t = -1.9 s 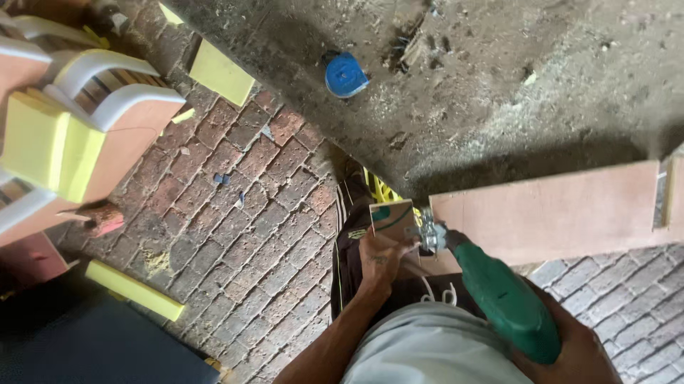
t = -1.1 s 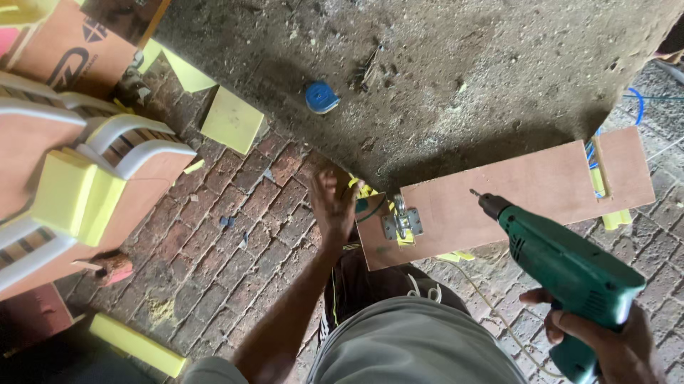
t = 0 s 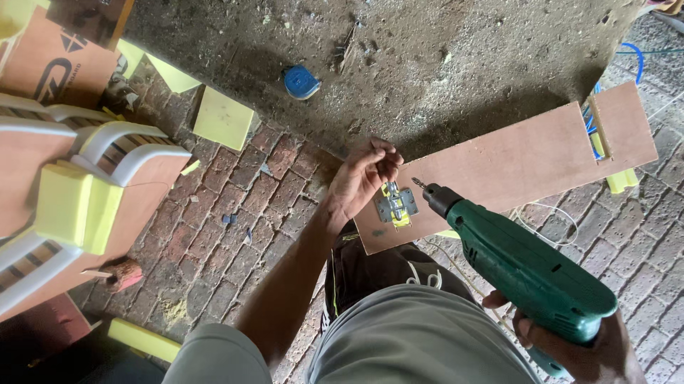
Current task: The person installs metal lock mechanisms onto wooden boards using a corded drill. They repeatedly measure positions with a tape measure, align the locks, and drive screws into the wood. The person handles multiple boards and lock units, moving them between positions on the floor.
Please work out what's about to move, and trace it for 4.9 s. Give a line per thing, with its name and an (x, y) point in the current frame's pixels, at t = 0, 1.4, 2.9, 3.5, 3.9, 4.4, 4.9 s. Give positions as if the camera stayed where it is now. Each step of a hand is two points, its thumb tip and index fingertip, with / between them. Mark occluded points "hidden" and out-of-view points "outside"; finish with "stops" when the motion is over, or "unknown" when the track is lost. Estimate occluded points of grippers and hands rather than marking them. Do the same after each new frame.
green corded drill: (524, 272) (485, 265) (430, 251) (481, 256) (524, 293) (512, 317) (514, 318)
slotted plywood board: (508, 167) (493, 165) (488, 160) (492, 165) stops
left hand: (384, 153)/(389, 151) (357, 201)/(345, 199) (390, 211)/(384, 210) (391, 208)/(384, 207) (325, 240)/(323, 228) (402, 221)/(400, 214) (410, 219)/(407, 211)
right hand: (528, 327)/(532, 279) (500, 315)/(496, 256) (440, 282)/(449, 219) (489, 303)/(484, 258) (532, 346)/(524, 299) (529, 372)/(519, 301) (525, 363)/(525, 296)

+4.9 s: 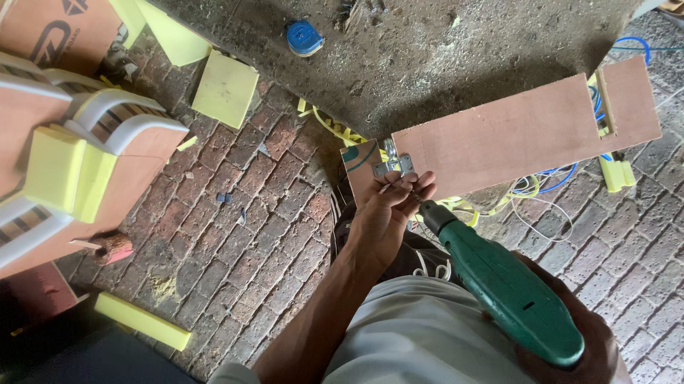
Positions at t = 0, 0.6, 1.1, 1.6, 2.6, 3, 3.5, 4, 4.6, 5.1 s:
green corded drill: (509, 288) (492, 248) (482, 245) (462, 238) (480, 245) (523, 256) (521, 267) (522, 267) (471, 252) (466, 243)
slotted plywood board: (502, 137) (500, 138) (507, 146) (507, 156) (506, 143) (512, 139) (512, 139) (512, 139) (503, 136) (506, 143)
left hand: (409, 184)/(406, 176) (380, 192)/(364, 188) (389, 195)/(382, 196) (389, 199)/(390, 200) (367, 176)/(347, 175) (384, 41)/(380, 34) (407, 149)/(415, 143) (410, 172)/(415, 168) (373, 184)/(356, 164) (398, 206)/(391, 201)
right hand: (518, 333)/(521, 266) (500, 291)/(509, 233) (488, 283)/(498, 224) (462, 273)/(480, 215) (488, 288)/(496, 235) (510, 296)/(526, 253) (508, 320)/(519, 267) (514, 325)/(524, 268) (485, 293)/(487, 227) (473, 282)/(474, 218)

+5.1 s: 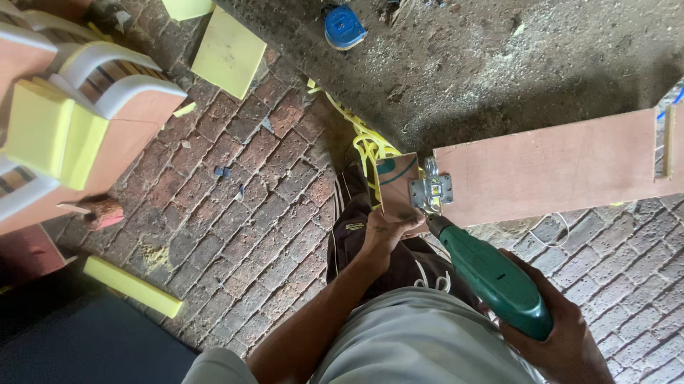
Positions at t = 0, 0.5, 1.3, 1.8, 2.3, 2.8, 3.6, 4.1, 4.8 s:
green corded drill: (494, 277) (463, 286) (529, 327) (490, 356) (513, 364) outside (548, 162) (542, 205) (542, 205)
slotted plywood board: (545, 171) (547, 173) (568, 178) (521, 172) (607, 168) (555, 202) (519, 222) stops
left hand: (419, 221)/(411, 212) (419, 223)/(413, 219) (409, 196)/(399, 181) (508, 213)/(538, 208) (580, 188)/(588, 136) (484, 150)/(472, 120) (357, 150)/(336, 140) outside outside
right hand: (497, 319)/(505, 251) (479, 320)/(480, 248) (524, 365)/(553, 308) (474, 383)/(491, 361) outside/(521, 370) outside (518, 210)/(581, 154) (495, 238)/(556, 222) (468, 288)/(504, 278)

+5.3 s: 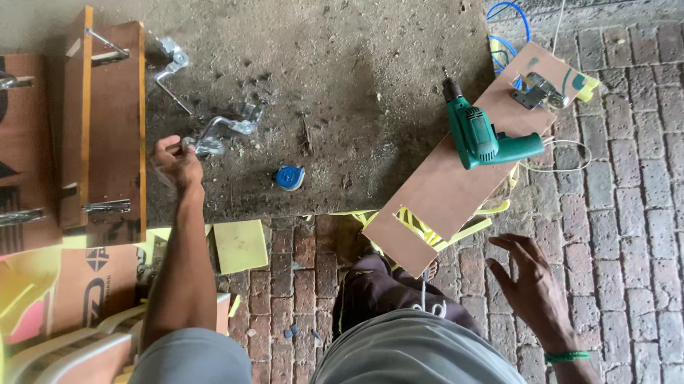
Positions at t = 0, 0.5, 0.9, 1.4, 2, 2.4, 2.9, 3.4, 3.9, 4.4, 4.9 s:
metal lock mechanism: (227, 126) (220, 133) (218, 122) (350, 208) (484, 279) (423, 287) (439, 260) (418, 244) stops
left hand: (186, 139)/(185, 133) (203, 151)/(183, 140) (203, 112)/(191, 112) (331, 197)/(340, 194) (418, 262)/(414, 260) (406, 266)/(395, 276) (371, 239)/(369, 238) (381, 245)/(374, 236) stops
right hand: (489, 263)/(493, 240) (458, 257)/(462, 237) (398, 232)/(406, 212) (343, 230)/(356, 186) (561, 303)/(519, 259) (422, 306)/(424, 270) (444, 277)/(451, 254) (417, 254)/(428, 236) stops

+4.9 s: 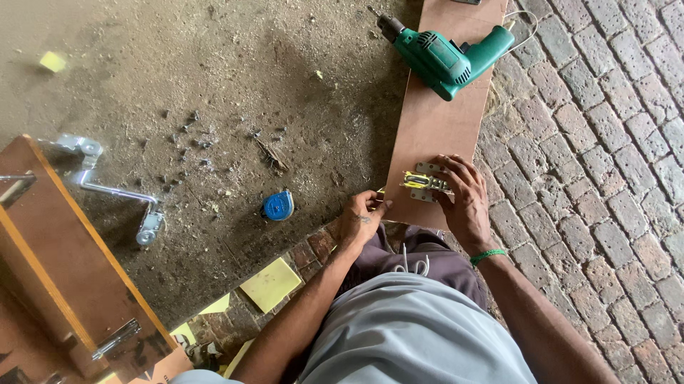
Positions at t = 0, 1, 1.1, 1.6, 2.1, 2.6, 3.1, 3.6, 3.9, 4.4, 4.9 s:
blue tape measure: (278, 206) (278, 206) (278, 206) (278, 206) (278, 206) (278, 195) (399, 182) (395, 160) (352, 145) (336, 151) (337, 156)
metal lock mechanism: (144, 214) (135, 194) (137, 192) (137, 191) (181, 196) (188, 218) stops
left hand: (392, 202)/(383, 199) (130, 188)/(117, 192) (141, 184)/(128, 191) (155, 179)/(152, 189) (201, 205)/(193, 206) (296, 203)/(277, 177) (416, 192)/(408, 175) (409, 176)/(400, 147) (361, 147)/(355, 146) (347, 154)/(341, 151) (349, 156)/(341, 155)
right hand: (431, 194)/(432, 167) (451, 206)/(462, 177) (450, 206)/(459, 177) (445, 194)/(452, 168) (435, 190)/(439, 164) (373, 207)/(372, 187) (422, 184)/(417, 170) (414, 172)/(423, 176) (444, 169)/(452, 160) (438, 202)/(438, 179) (435, 199)/(435, 180)

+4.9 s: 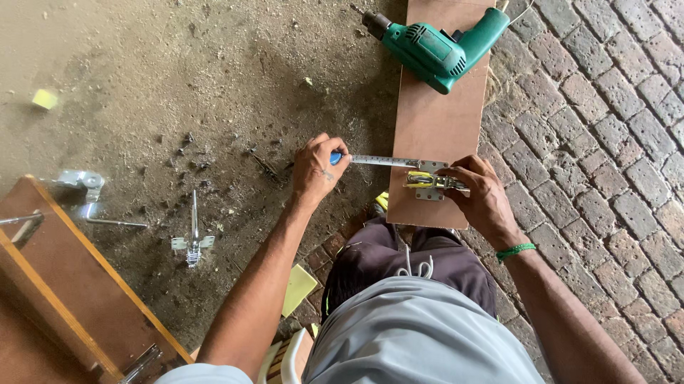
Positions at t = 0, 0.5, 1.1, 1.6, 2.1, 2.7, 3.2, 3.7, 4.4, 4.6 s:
blue tape measure: (336, 158) (336, 159) (327, 174) (332, 188) (333, 187) (334, 187) (333, 187) (329, 184) (335, 158) (337, 158)
left hand: (349, 156)/(341, 156) (350, 156)/(342, 157) (340, 175)/(334, 175) (346, 188)/(339, 187) (346, 187)/(339, 187) (347, 186)/(339, 187) (347, 187)/(339, 187) (343, 184)/(337, 184) (349, 157)/(341, 157) (348, 157)/(341, 157)

